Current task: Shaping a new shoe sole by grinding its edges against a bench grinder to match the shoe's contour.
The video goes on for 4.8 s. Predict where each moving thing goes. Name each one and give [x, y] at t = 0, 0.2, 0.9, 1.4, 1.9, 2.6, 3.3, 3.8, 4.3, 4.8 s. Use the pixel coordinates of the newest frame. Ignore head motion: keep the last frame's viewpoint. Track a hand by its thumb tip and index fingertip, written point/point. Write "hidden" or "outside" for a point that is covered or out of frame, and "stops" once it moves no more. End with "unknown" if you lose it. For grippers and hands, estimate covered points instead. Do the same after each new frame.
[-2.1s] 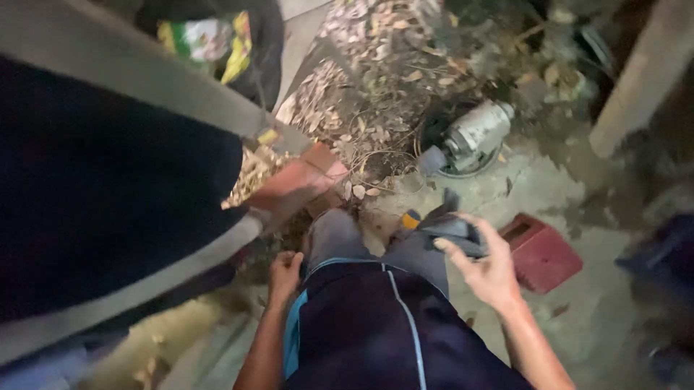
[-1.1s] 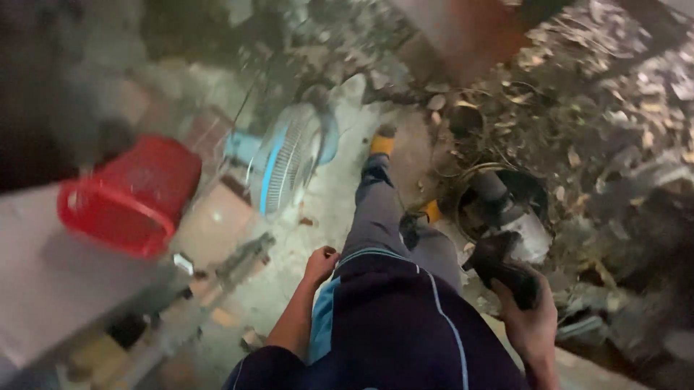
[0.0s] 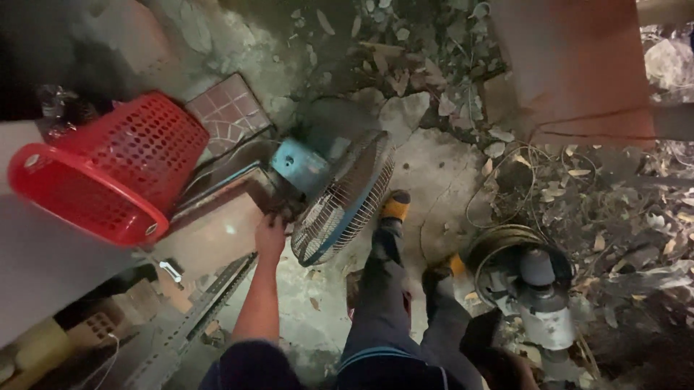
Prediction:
black heeled shoe: [488, 349] [492, 346] outside outside [419, 354] hidden hidden [472, 381] [507, 314] [485, 277]
power plug with cord: [275, 216] [241, 234] hidden hidden outside outside outside hidden hidden hidden
left hand: [277, 216]/[279, 219] [251, 225]/[249, 226] [687, 334]/outside outside outside outside outside outside [438, 263]/[431, 256] [431, 240]/[427, 236]
right hand: [503, 364]/[504, 349] [482, 363]/[502, 341] outside outside [406, 351]/[417, 341] unknown

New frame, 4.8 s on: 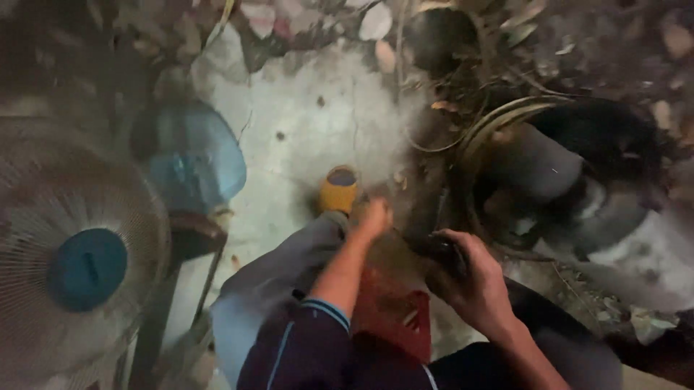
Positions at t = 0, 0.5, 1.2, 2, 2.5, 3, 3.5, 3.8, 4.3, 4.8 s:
black heeled shoe: [436, 251] outside outside [382, 235] [358, 230] [379, 264] stops
flat grey sole piece: hidden hidden outside [501, 267] [527, 252] [496, 255] [433, 270] [414, 258] [417, 251] [486, 189]
left hand: [391, 214]/[387, 212] outside outside [380, 226]/[365, 215] [358, 212]/[341, 200] [405, 224]/[395, 213] [421, 295]/[417, 303] [394, 273]/[398, 265] [398, 270]/[400, 264] [477, 204]/[459, 183]
right hand: [434, 272]/[440, 235] outside outside [530, 248]/[515, 239] [561, 250]/[555, 244] [532, 245]/[520, 229] [453, 265]/[440, 246] [433, 277]/[427, 264] [433, 264]/[428, 253] [492, 210]/[496, 188]

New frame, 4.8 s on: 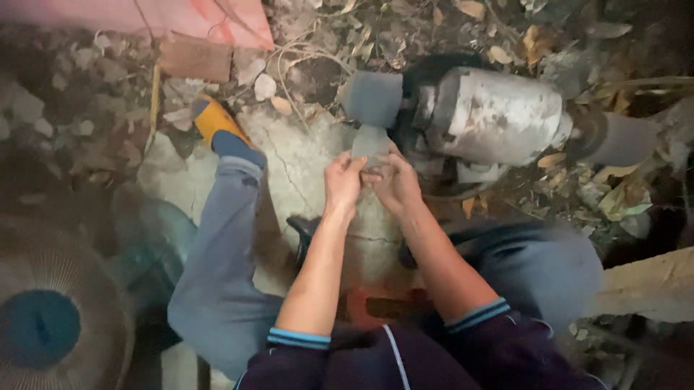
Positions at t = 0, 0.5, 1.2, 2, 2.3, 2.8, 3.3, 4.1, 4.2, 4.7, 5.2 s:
flat grey sole piece: [370, 145] [371, 144] [366, 150] [367, 138] [368, 140] [371, 148] [371, 130] [370, 135] [370, 138] [370, 140] [370, 145]
left hand: [366, 156]/[355, 154] [364, 151]/[365, 151] [357, 162]/[351, 157] [353, 154]/[358, 156] [354, 157]/[363, 166] [355, 173]/[357, 169] [362, 142]/[369, 147] [359, 143]/[365, 155] [359, 142]/[363, 153] [360, 144]/[363, 154] [358, 159]/[353, 147]
right hand: [379, 155]/[380, 143] [375, 152]/[373, 147] [367, 154]/[369, 140] [370, 149]/[368, 148] [372, 148]/[362, 147] [373, 157]/[377, 139] [376, 143]/[382, 151] [368, 145]/[380, 154] [372, 139]/[382, 148] [374, 146]/[377, 144] [373, 153]/[376, 127]

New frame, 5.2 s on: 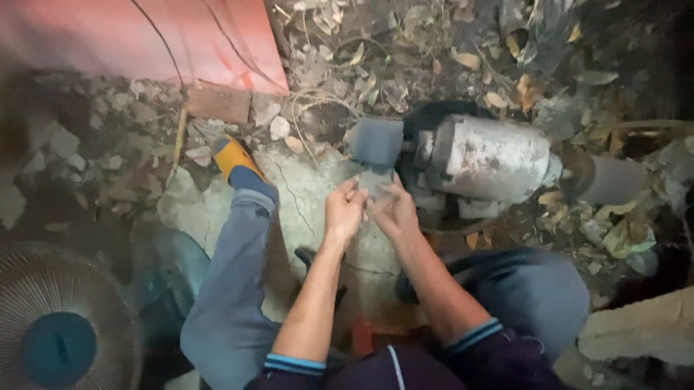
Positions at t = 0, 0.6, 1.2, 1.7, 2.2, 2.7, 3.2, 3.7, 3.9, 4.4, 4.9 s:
flat grey sole piece: [375, 182] [371, 189] [372, 179] [378, 173] [376, 172] [369, 181] [379, 171] [379, 168] [377, 176] [374, 184] [378, 175]
left hand: [363, 195]/[359, 184] [354, 207]/[349, 198] [367, 188]/[361, 185] [378, 181]/[364, 176] [373, 183]/[374, 177] [366, 206]/[352, 201] [377, 183]/[371, 176] [376, 184]/[372, 178] [375, 192]/[366, 185] [369, 202]/[366, 193] [372, 187]/[365, 180]
right hand: [377, 189]/[381, 166] [369, 200]/[372, 195] [384, 188]/[379, 172] [381, 179]/[383, 172] [379, 180]/[385, 167] [372, 197]/[374, 174] [382, 182]/[385, 168] [380, 179]/[386, 169] [380, 184]/[382, 170] [376, 194]/[382, 166] [384, 189]/[388, 172]

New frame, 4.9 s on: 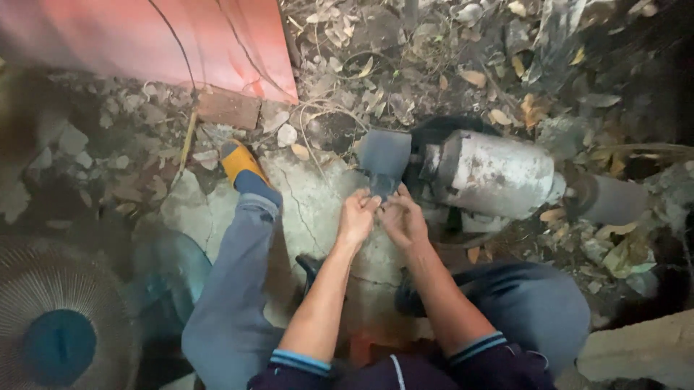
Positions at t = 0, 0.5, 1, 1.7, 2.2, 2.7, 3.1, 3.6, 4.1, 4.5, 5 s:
flat grey sole piece: [383, 187] [386, 181] [385, 179] [388, 190] [386, 185] [381, 188] [368, 210] [373, 223] [388, 199] [387, 194] [387, 191]
left hand: [378, 200]/[370, 193] [381, 189]/[383, 194] [379, 191]/[374, 187] [384, 198]/[382, 193] [376, 192]/[372, 187] [369, 206]/[364, 199] [352, 226]/[342, 213] [366, 207]/[366, 207] [389, 184]/[385, 196] stops
right hand: [388, 201]/[393, 186] [390, 195]/[395, 180] [391, 197]/[392, 177] [394, 201]/[398, 189] [390, 195]/[392, 180] [382, 195]/[386, 178] [374, 213]/[383, 202] [369, 214]/[372, 204] [394, 199]/[392, 199] [388, 206]/[388, 203] [386, 208]/[389, 202]

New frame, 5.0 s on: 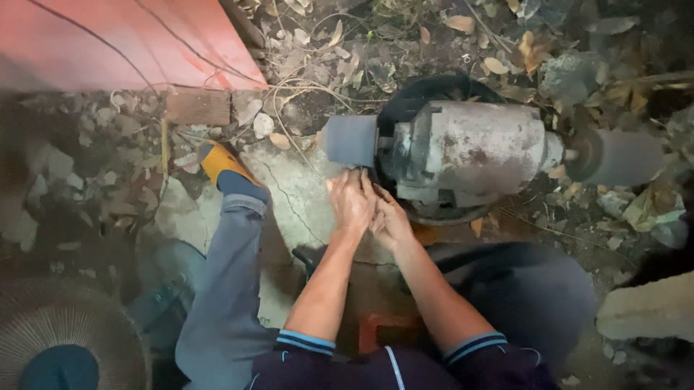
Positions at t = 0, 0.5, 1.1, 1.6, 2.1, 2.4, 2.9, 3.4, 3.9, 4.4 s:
flat grey sole piece: [367, 179] [366, 182] [366, 183] [366, 182] [369, 183] [367, 182] [355, 187] [353, 193] [362, 183] [358, 183]
left hand: [363, 174]/[365, 185] [361, 178]/[360, 192] [363, 182]/[362, 197] [359, 180]/[357, 191] [361, 183]/[363, 191] [359, 189]/[361, 199] [351, 200]/[353, 213] [351, 200]/[352, 216] [359, 176]/[358, 184] [354, 192]/[355, 208]
right hand: [369, 196]/[372, 189] [366, 201]/[368, 192] [367, 204]/[371, 203] [376, 188]/[381, 196] [377, 180]/[379, 187] [376, 176]/[377, 179] [365, 176]/[367, 178] [362, 179]/[366, 184] [375, 180]/[373, 188] [368, 176]/[367, 180]

